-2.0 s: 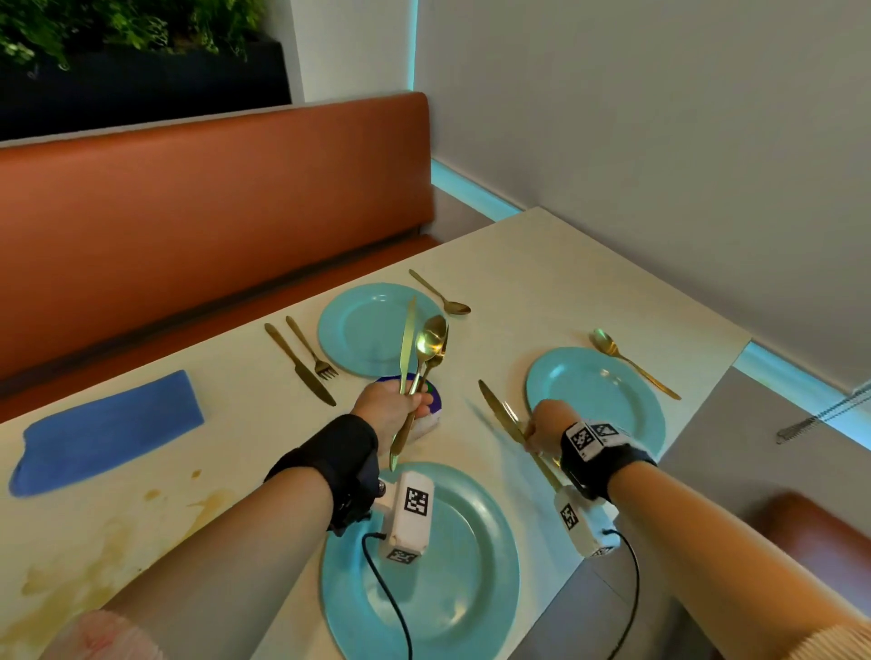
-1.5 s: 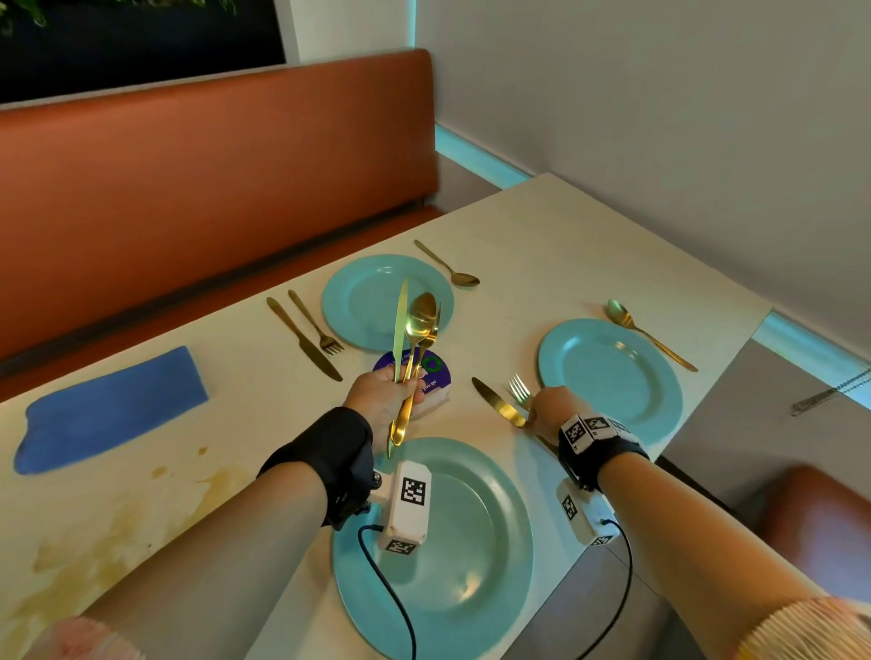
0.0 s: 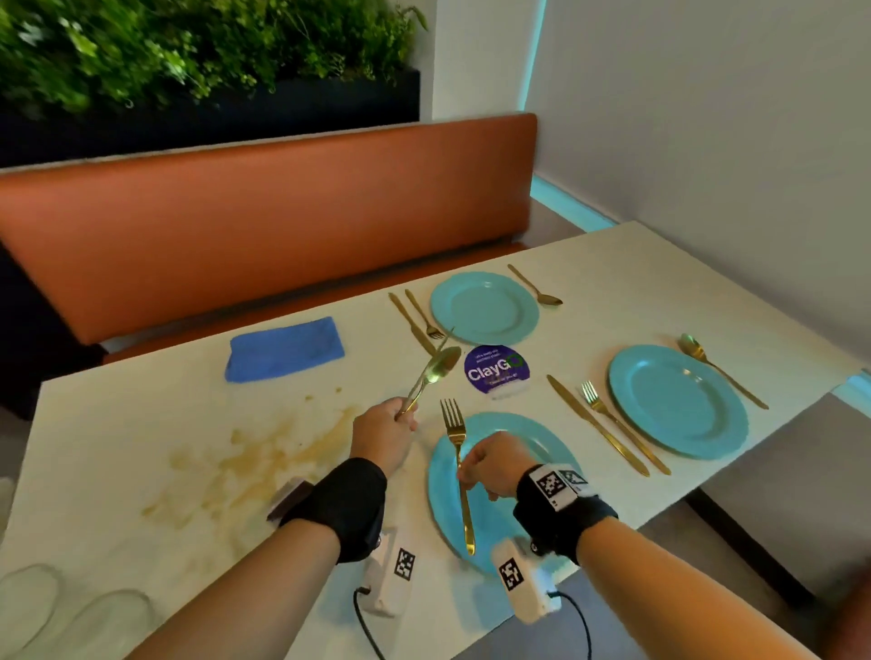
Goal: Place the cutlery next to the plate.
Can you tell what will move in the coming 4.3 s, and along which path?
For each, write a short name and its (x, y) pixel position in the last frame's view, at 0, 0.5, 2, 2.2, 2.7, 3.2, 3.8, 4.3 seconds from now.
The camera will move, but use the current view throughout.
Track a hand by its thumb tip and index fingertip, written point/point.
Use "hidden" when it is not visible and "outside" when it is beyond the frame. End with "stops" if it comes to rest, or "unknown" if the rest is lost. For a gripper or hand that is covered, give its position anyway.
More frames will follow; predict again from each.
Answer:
gold fork: (460, 469) (375, 581) outside stops
gold knife: (423, 377) (381, 421) (372, 455) (377, 456) (404, 518) (402, 518) (402, 518) (417, 527)
gold spoon: (422, 385) (371, 436) (345, 480) (347, 471) (311, 450) (302, 462) (321, 459) (454, 421)
left hand: (405, 404)/(416, 403) (352, 465)/(364, 454) (341, 485)/(361, 493) (341, 482)/(358, 475) (300, 459)/(317, 451) (290, 469)/(307, 459) (309, 464)/(325, 454) (446, 424)/(433, 410)
right hand: (461, 472)/(464, 483) (432, 526)/(439, 526) (342, 494)/(342, 500) (350, 478)/(346, 495) (410, 531)/(416, 526) (408, 526)/(409, 523) (403, 514)/(411, 515) (458, 415)/(446, 422)

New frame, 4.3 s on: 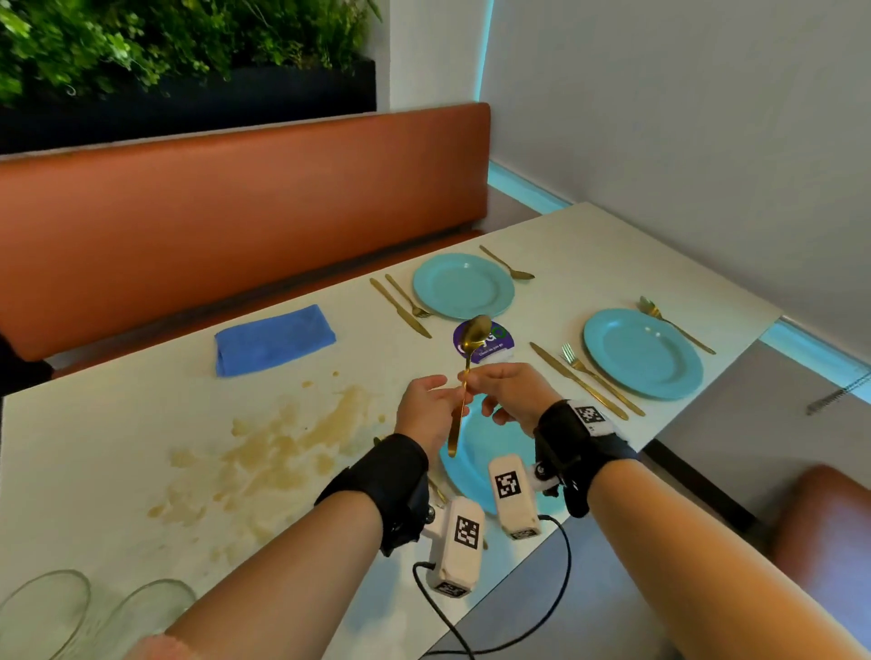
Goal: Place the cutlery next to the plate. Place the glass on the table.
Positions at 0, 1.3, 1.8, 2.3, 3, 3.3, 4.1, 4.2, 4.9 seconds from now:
gold spoon: (464, 381) (564, 400) stops
clear drinking glass: outside outside outside outside outside outside (479, 298) (498, 291) (525, 305)
clear drinking glass: (144, 619) (144, 619) (144, 619) (144, 619) (162, 623) (213, 579) (552, 287) (569, 280) (586, 290)
left hand: (458, 384)/(442, 375) (478, 390)/(480, 392) (391, 550)/(395, 533) outside outside outside (497, 322)/(459, 284) (513, 313)/(478, 277) (537, 322)/(510, 292)
right hand: (469, 373)/(458, 381) (563, 400)/(571, 398) (442, 473)/(455, 446) outside/(250, 546) outside/(197, 575) (199, 636)/(240, 548) (534, 303)/(561, 287) (551, 294)/(579, 283) (569, 303)/(598, 293)

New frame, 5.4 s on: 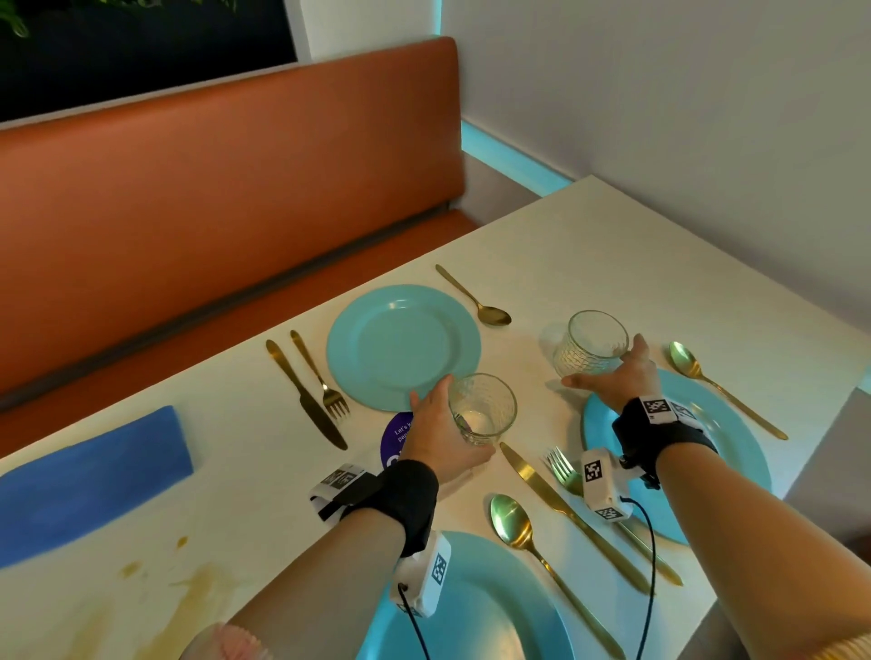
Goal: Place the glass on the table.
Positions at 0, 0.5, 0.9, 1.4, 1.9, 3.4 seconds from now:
clear drinking glass: outside outside outside outside hidden (341, 519)
left hand: (496, 446)/(450, 372) (440, 502)/(370, 400) outside outside outside (240, 542)/(251, 496)
right hand: (565, 379)/(636, 338) (561, 420)/(639, 358) outside/(334, 619) outside outside (320, 555)/(379, 482)

